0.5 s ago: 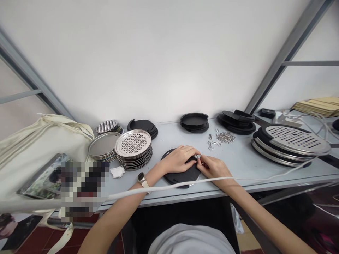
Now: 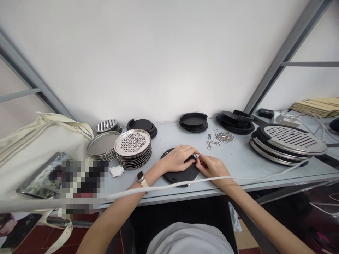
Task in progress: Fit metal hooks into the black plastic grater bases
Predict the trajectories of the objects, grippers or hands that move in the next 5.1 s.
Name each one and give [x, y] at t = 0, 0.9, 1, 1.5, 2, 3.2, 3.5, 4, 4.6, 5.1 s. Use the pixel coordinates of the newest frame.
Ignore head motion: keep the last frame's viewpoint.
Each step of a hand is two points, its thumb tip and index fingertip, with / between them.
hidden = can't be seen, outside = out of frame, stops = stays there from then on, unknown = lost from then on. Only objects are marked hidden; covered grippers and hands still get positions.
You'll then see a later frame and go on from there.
left hand: [195, 161]/[200, 156] [194, 159]/[200, 154] [195, 159]/[199, 155] [194, 160]/[200, 156] [194, 160]/[199, 155] [194, 159]/[199, 156] [194, 159]/[200, 156] [192, 158]/[199, 154] [192, 158]/[194, 154] [193, 158]/[194, 154]
right hand: [198, 160]/[200, 165] [197, 159]/[198, 163] [196, 160]/[197, 163] [197, 160]/[198, 164] [197, 161]/[197, 163] [197, 159]/[194, 161] [198, 158]/[196, 163] stops

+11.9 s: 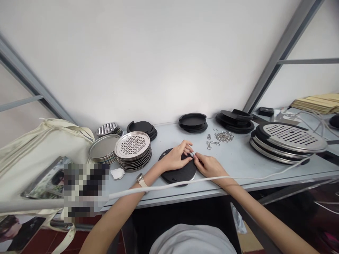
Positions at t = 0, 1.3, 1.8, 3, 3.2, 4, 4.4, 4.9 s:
left hand: [191, 159]/[194, 146] [192, 159]/[194, 148] [192, 159]/[195, 149] stops

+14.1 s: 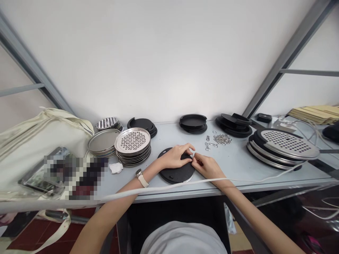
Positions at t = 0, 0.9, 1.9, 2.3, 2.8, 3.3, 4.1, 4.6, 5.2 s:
left hand: [191, 161]/[196, 151] [191, 161]/[196, 152] [187, 156]/[195, 148] [186, 158]/[183, 156] [189, 160]/[193, 153] stops

